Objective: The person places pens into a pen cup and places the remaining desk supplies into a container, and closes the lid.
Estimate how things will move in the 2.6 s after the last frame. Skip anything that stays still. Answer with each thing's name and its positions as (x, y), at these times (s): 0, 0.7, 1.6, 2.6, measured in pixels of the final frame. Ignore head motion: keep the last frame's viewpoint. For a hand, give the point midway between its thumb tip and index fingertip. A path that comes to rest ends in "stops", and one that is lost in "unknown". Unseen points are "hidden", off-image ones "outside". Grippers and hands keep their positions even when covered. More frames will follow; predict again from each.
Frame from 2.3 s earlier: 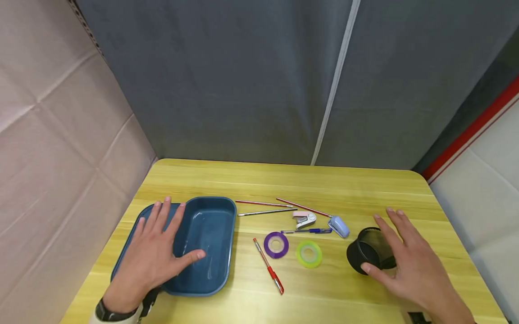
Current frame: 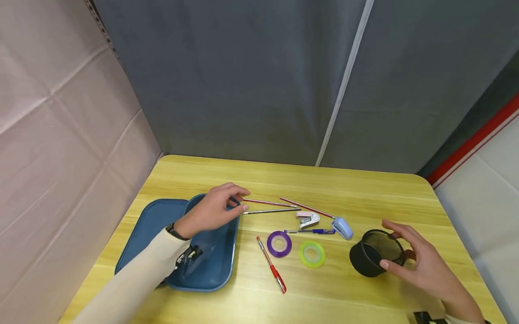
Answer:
left hand: (247, 204) (262, 207) (268, 212) (276, 211)

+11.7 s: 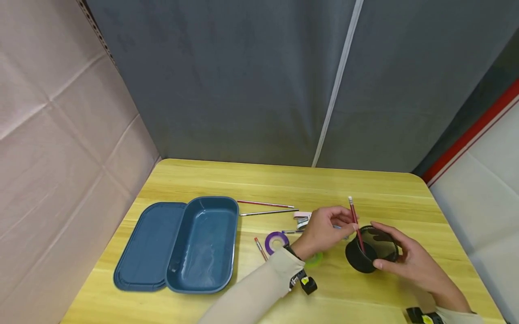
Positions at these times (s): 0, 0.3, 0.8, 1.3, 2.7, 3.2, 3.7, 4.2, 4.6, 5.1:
red pencil with white eraser: (357, 228) (358, 234) (362, 241) stops
red capped pen: (263, 252) (263, 252) (263, 252) (263, 252) (263, 252) (270, 268) (271, 273) (273, 279) (274, 281) (271, 288)
left hand: (360, 225) (360, 230) (357, 231) (344, 231) (296, 261) (287, 280) (285, 284) (287, 286) (288, 283) (289, 275)

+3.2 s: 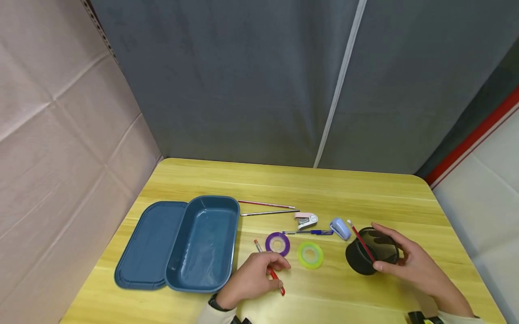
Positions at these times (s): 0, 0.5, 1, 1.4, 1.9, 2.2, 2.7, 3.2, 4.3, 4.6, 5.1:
red capped pen: (270, 268) (271, 274) (273, 279) (274, 282) (271, 288) (279, 286) (289, 281) (302, 268) (318, 251) (324, 244) (337, 239)
left hand: (287, 281) (285, 285) (287, 287) (288, 284) (289, 276) (293, 270) (300, 261) (307, 246) (314, 231) (318, 227) (329, 225)

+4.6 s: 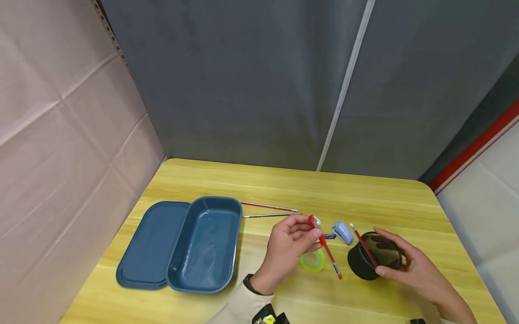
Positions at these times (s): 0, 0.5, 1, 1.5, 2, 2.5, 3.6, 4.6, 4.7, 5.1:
red capped pen: (326, 248) (340, 242) (353, 241) (359, 245) (364, 249) stops
blue capped pen: (328, 237) (328, 237) (328, 237) (328, 237) (328, 237) (328, 237) (328, 237) (313, 229) stops
left hand: (320, 230) (332, 228) (344, 229) (353, 235) (360, 241) (359, 243) (339, 238) (327, 236) stops

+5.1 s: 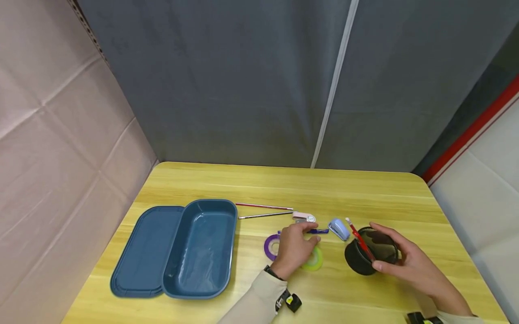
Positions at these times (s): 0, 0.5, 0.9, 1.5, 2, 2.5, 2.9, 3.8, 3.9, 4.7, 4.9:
blue capped pen: (306, 232) (310, 241) (307, 241) (305, 245) (305, 246) (306, 243) (309, 239) (306, 232) (306, 233) (315, 245) (317, 247)
left hand: (321, 233) (318, 238) (313, 236) (307, 241) (309, 240) (311, 236) (312, 234) (310, 225) (311, 225) (317, 225) (318, 225)

